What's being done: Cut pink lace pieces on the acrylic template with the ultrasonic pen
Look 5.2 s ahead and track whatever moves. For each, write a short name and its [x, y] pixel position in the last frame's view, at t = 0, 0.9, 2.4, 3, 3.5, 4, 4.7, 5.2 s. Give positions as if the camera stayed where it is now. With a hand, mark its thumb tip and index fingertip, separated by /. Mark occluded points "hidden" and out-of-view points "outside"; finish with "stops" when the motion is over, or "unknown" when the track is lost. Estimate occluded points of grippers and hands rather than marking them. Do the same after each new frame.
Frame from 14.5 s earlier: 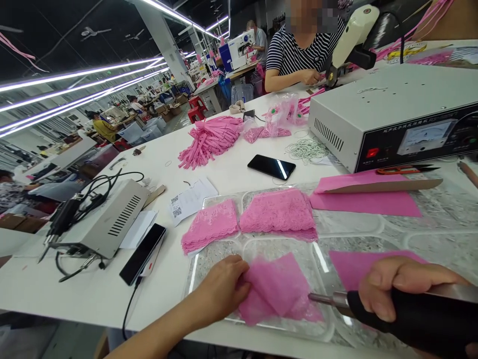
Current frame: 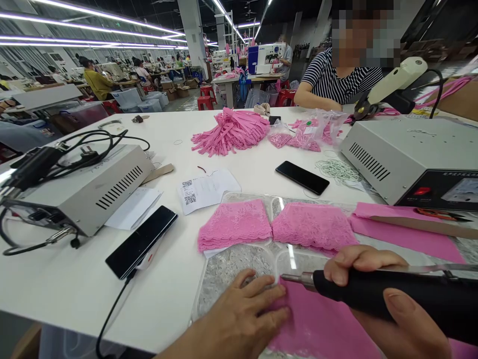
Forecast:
black ultrasonic pen: [385, 293] [367, 304] [358, 323] [360, 327] [362, 332] outside [462, 300] outside
left hand: [281, 325]/[290, 315] [267, 350]/[277, 341] outside outside outside/[265, 357] [287, 315]/[296, 302] [295, 328]/[299, 297] [322, 336]/[314, 302]
right hand: [391, 287]/[365, 270] [394, 306]/[361, 282] [387, 320]/[363, 298] unknown

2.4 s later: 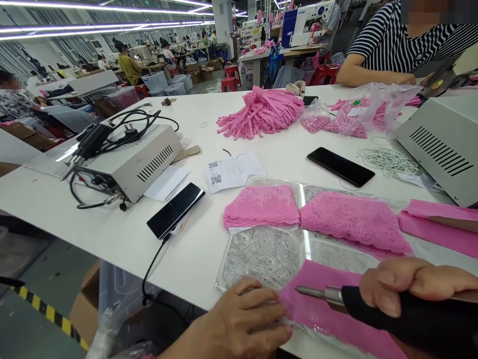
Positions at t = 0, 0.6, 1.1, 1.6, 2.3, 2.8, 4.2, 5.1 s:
black ultrasonic pen: [403, 314] [410, 317] [418, 320] outside outside outside hidden hidden
left hand: [282, 342]/[290, 332] [272, 331]/[288, 329] [274, 325]/[284, 324] [310, 294]/[321, 285] [315, 307]/[323, 282] [347, 320]/[340, 289] [391, 327]/[389, 299] [376, 314]/[390, 303]

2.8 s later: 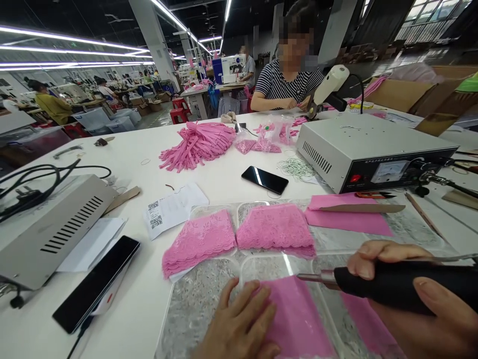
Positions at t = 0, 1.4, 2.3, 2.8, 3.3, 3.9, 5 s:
black ultrasonic pen: [400, 283] [454, 287] [467, 280] [465, 279] [473, 283] [477, 297] hidden
left hand: [279, 342]/[274, 307] [313, 328]/[310, 299] [304, 319]/[313, 301] [309, 321]/[315, 300] [321, 345]/[317, 302] [319, 357]/[318, 303] outside/[328, 322]
right hand: [415, 277]/[389, 261] [449, 276]/[418, 263] [441, 268]/[416, 254] [442, 268]/[412, 254] [468, 277]/[428, 262] [453, 288]/[427, 282] unknown

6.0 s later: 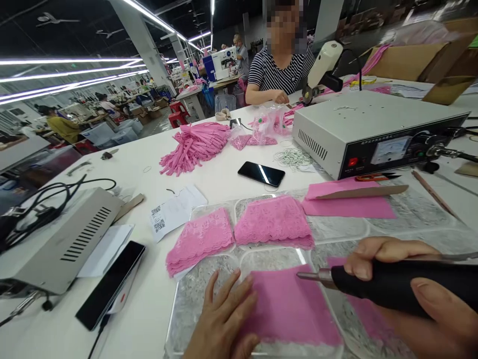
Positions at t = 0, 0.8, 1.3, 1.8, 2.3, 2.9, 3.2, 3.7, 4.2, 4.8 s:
black ultrasonic pen: [396, 282] [381, 271] [374, 269] [468, 260] outside outside outside outside [452, 264] outside
left hand: [256, 330]/[259, 296] [262, 338]/[260, 296] [263, 341]/[259, 296] [267, 325]/[272, 300] outside/[364, 312] [371, 339]/[366, 309] [370, 338]/[368, 314] outside/[364, 313] outside/[363, 319] outside/[364, 317]
right hand: [412, 278]/[388, 263] [396, 263]/[376, 253] [380, 257]/[363, 253] outside/[445, 236] outside outside outside outside/[474, 242] outside/[453, 243] outside/[469, 240]

